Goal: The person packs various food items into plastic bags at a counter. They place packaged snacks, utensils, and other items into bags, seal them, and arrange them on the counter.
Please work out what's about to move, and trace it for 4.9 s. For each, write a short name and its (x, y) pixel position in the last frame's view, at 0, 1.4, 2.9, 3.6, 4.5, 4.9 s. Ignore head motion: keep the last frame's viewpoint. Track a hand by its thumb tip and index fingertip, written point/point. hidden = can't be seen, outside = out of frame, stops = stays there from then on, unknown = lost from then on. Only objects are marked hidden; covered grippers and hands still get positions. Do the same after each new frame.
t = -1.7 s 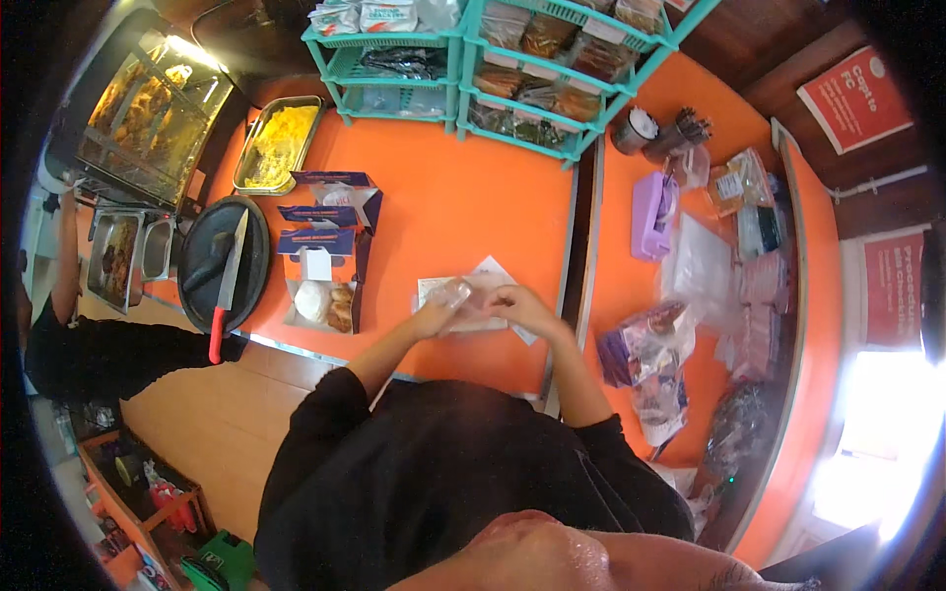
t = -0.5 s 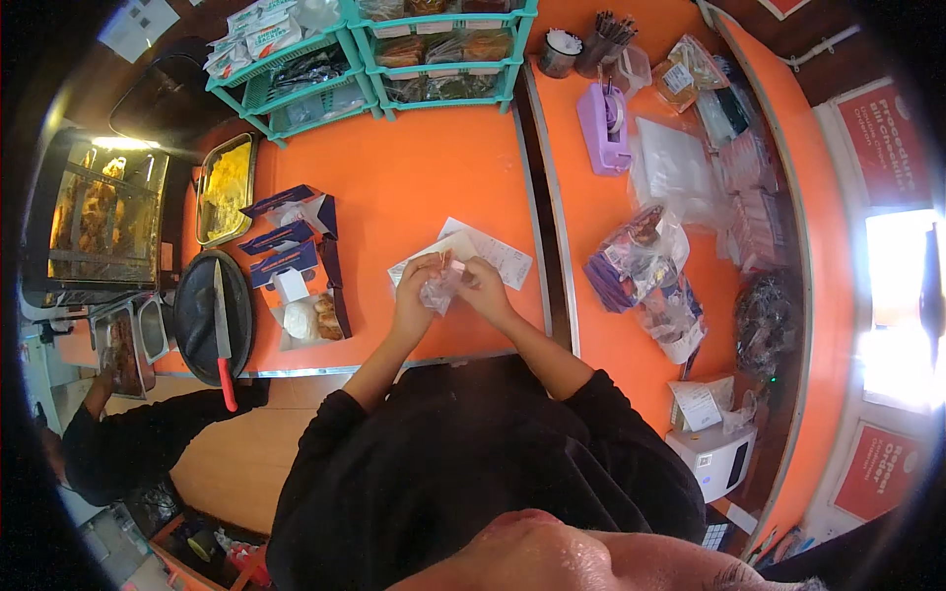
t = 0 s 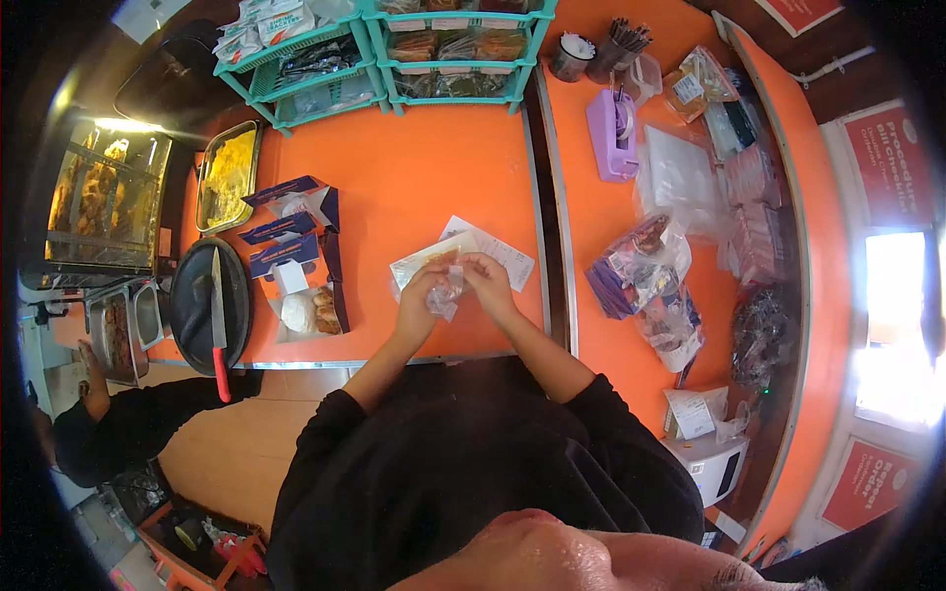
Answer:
red and white food box in clear plastic bag: (435, 272) (399, 304) (477, 254) (592, 365) (617, 449) (614, 448)
white paper receipt: (494, 253) (481, 251) (477, 291) (571, 375) (594, 472) (593, 478)
small purple stapler: hidden hidden hidden (611, 572) (635, 508) (626, 480)
left hand: (451, 303)/(444, 289) (396, 322)/(389, 305) (495, 260)/(495, 251) (614, 376)/(614, 365) (625, 476)/(631, 472) (626, 472)/(631, 471)
right hand: (464, 266)/(460, 261) (466, 238)/(482, 215) (683, 352)/(682, 356) (614, 565)/(612, 569) (629, 518)/(641, 507) (624, 487)/(632, 479)

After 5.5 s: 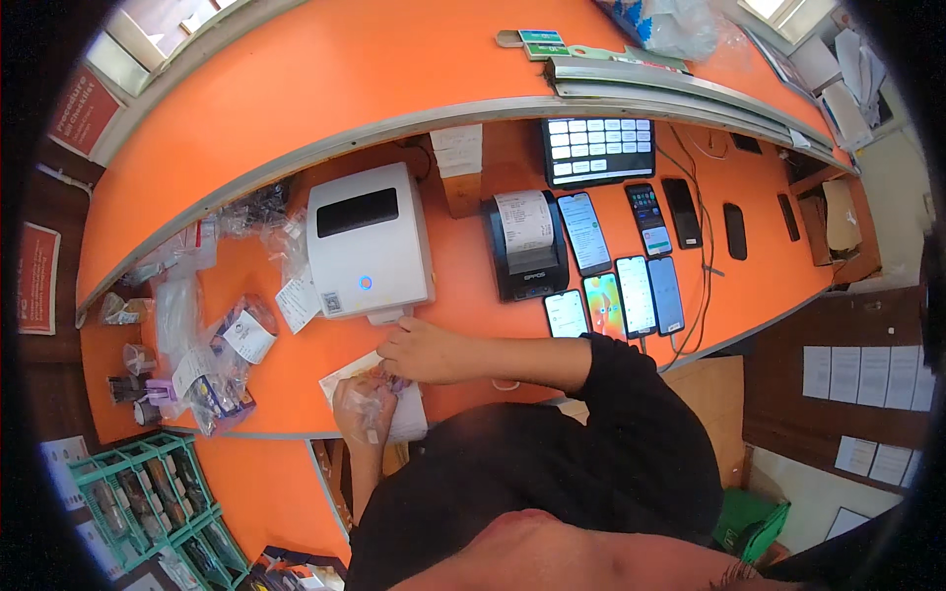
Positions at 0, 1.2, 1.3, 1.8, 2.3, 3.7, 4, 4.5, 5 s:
red and white food box in clear plastic bag: (362, 393) (333, 403) (326, 400) (283, 392) stops
white paper receipt: (406, 411) (381, 360) (318, 355) (283, 335) stops
small purple stapler: (393, 383) (473, 323) (473, 327) hidden hidden hidden hidden hidden (487, 316)
curled white paper receipt: (523, 220) (523, 220) (523, 220) (529, 204) (594, 250) hidden hidden hidden hidden
left hand: (382, 390)/(376, 382) (306, 391)/(309, 378) (287, 391)/(286, 377) (504, 335)/(510, 318) (528, 303)/(529, 276) unknown
right hand: (406, 373)/(394, 368) (477, 334)/(478, 309) (481, 316)/(486, 297) (534, 212)/(546, 188) (624, 257)/(614, 229) outside/(299, 589) outside/(296, 582) (309, 589)/(301, 581) (305, 577)/(297, 562)

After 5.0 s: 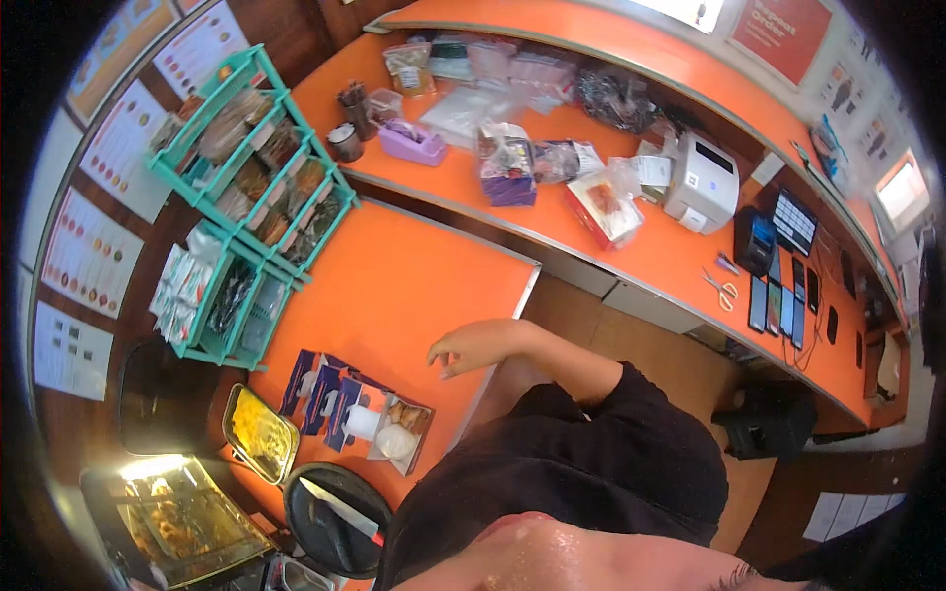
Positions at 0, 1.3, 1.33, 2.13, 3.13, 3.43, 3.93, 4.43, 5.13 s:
red and white food box in clear plastic bag: (605, 208) (585, 208) (585, 204) (661, 40) (644, 40) (644, 40) hidden hidden hidden
white paper receipt: (624, 177) (580, 184) (581, 181) (629, 57) (608, 39) hidden hidden hidden hidden
stack of purple boxes in clear plastic bag: (506, 164) (506, 164) (506, 164) (506, 164) (497, 168) (524, 152) (531, 158) stops
single purple box in clear plastic bag: (563, 160) (563, 160) (563, 160) (563, 160) (556, 160) (583, 162) hidden hidden hidden
left hand: (140, 562)/(129, 565) (569, 235)/(561, 226) (571, 233)/(562, 225) (524, 218)/(483, 206) (519, 204)/(476, 189) (539, 191)/(504, 165) (384, 458)/(362, 465) outside (219, 589)/outside
right hand: (449, 374)/(436, 358) (597, 220)/(602, 210) (600, 215)/(609, 208) (670, 25)/(675, 20) (569, 172)/(559, 148) (599, 173)/(594, 161) (434, 309)/(428, 313) (410, 397)/(408, 387) (423, 388)/(430, 383)

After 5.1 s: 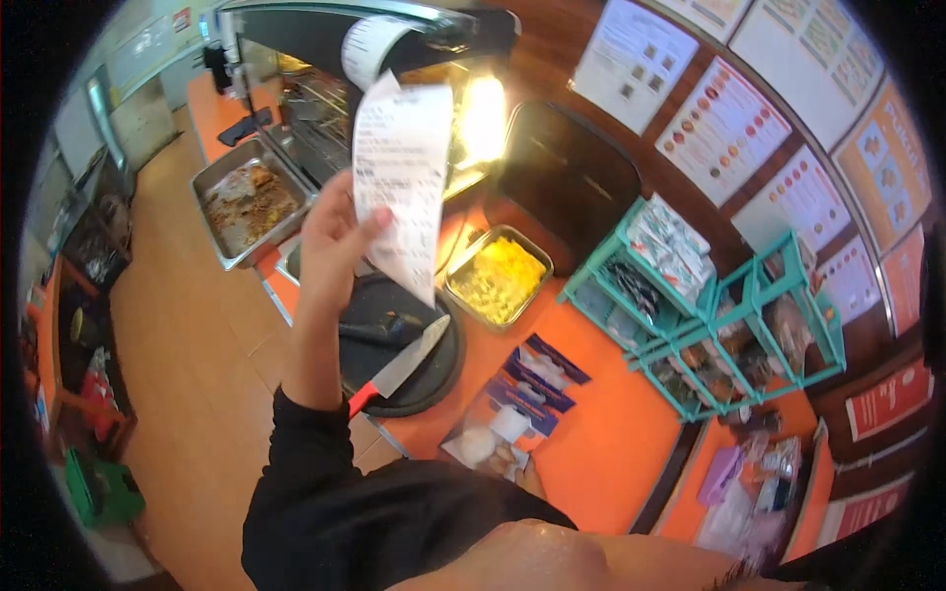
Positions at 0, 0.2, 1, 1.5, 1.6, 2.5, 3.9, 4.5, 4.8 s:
long printed order receipt: (401, 185) (549, 316) (623, 406) (571, 406) (556, 416) (494, 364) (576, 410) (590, 427) (586, 428)
purple meal box with rice and chicken: (492, 439) (492, 439) (492, 439) (502, 450) (504, 452) (519, 467) (593, 440) (609, 453) (609, 453)
left hand: (390, 208)/(378, 167) (529, 331)/(522, 275) (581, 428)/(601, 377) (543, 442)/(560, 397) (533, 442)/(555, 395) (477, 391)/(505, 355) (543, 400)/(577, 401) (572, 418)/(602, 415) (571, 410)/(600, 408)
right hand: (510, 465)/(508, 467) (557, 464)/(544, 460) (625, 405)/(633, 373) (595, 405)/(603, 373) (608, 411)/(604, 387) (541, 495)/(545, 486) (596, 467)/(593, 454) (559, 480)/(545, 472) (555, 486)/(543, 476)

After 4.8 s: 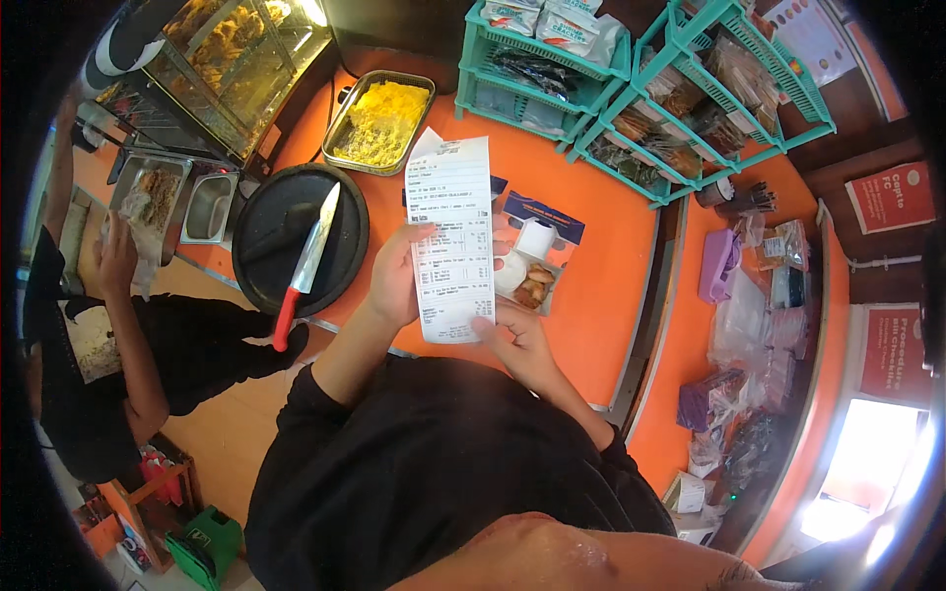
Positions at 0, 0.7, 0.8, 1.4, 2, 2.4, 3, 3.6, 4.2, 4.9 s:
long printed order receipt: (451, 239) (485, 249) (495, 254) (573, 319) (561, 330) (585, 324) stops
purple meal box with rice and chicken: (532, 262) (532, 262) (532, 262) (523, 261) (551, 252) stops
purple meal box with rice and chicken: (455, 236) (455, 236) (455, 236) (455, 236) (455, 236) (449, 242) (469, 265) stops
dark sauce packet: hidden hidden hidden hidden hidden hidden hidden hidden (595, 242) (569, 268)
dark sauce packet: hidden hidden hidden hidden hidden hidden hidden hidden (589, 247) (459, 273)
left hand: (430, 224)/(486, 209) (451, 203)/(499, 195) (468, 213)/(508, 206) (491, 303)/(503, 294) (526, 294)/(532, 284) (453, 288)/(449, 278) (475, 326)/(482, 308) (499, 321)/(516, 306) (551, 292)/(541, 253) (545, 274)/(543, 239)
right hand: (476, 323)/(461, 314) (494, 337)/(484, 323) (507, 328)/(501, 306) (569, 315)/(574, 317) (556, 319)/(565, 316) (574, 295)/(579, 292) (659, 214)/(659, 212) (655, 159)/(660, 154) (615, 238)/(614, 235) (571, 236)/(595, 226)

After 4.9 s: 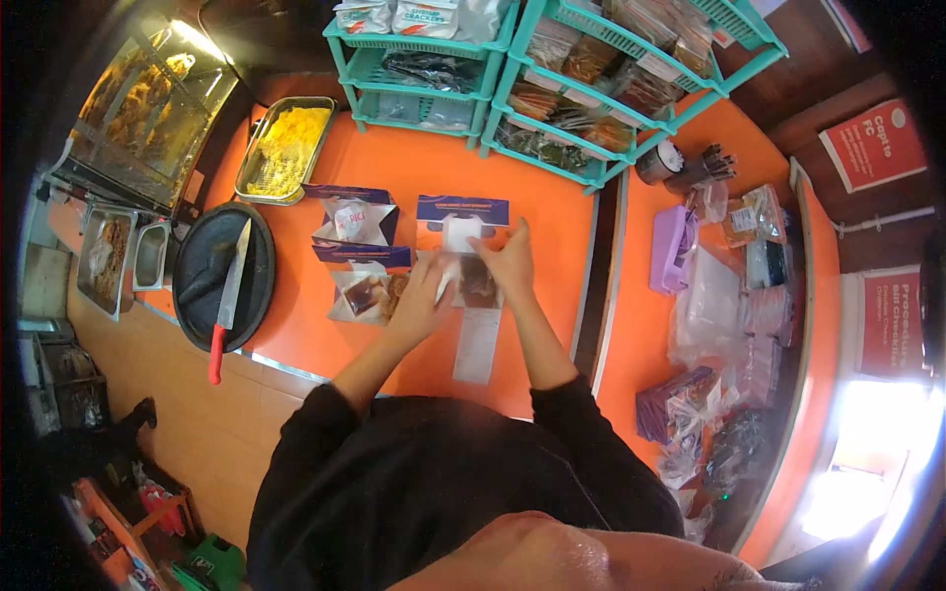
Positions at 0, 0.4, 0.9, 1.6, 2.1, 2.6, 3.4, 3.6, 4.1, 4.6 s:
purple meal box with rice and chicken: (463, 259) (498, 271) (509, 302) stops
purple meal box with rice and chicken: (364, 285) (364, 285) (364, 285) (364, 285) (364, 285) (371, 280) (381, 333) (378, 344) stops
left hand: (451, 286)/(440, 248) (461, 248)/(454, 214) (454, 296)/(472, 284) (487, 311)/(487, 280) (475, 315)/(469, 277) (362, 258)/(326, 227) (368, 315)/(346, 273) (369, 322)/(342, 277) (363, 323)/(337, 286) (364, 318)/(331, 276)
right hand: (482, 240)/(510, 225) (540, 268)/(549, 252) (552, 315)/(549, 287) (538, 314)/(541, 305) (534, 327)/(563, 315) (385, 275)/(419, 257) (415, 353)/(455, 334) (402, 348)/(445, 325) (410, 352)/(438, 328) (419, 354)/(436, 340)

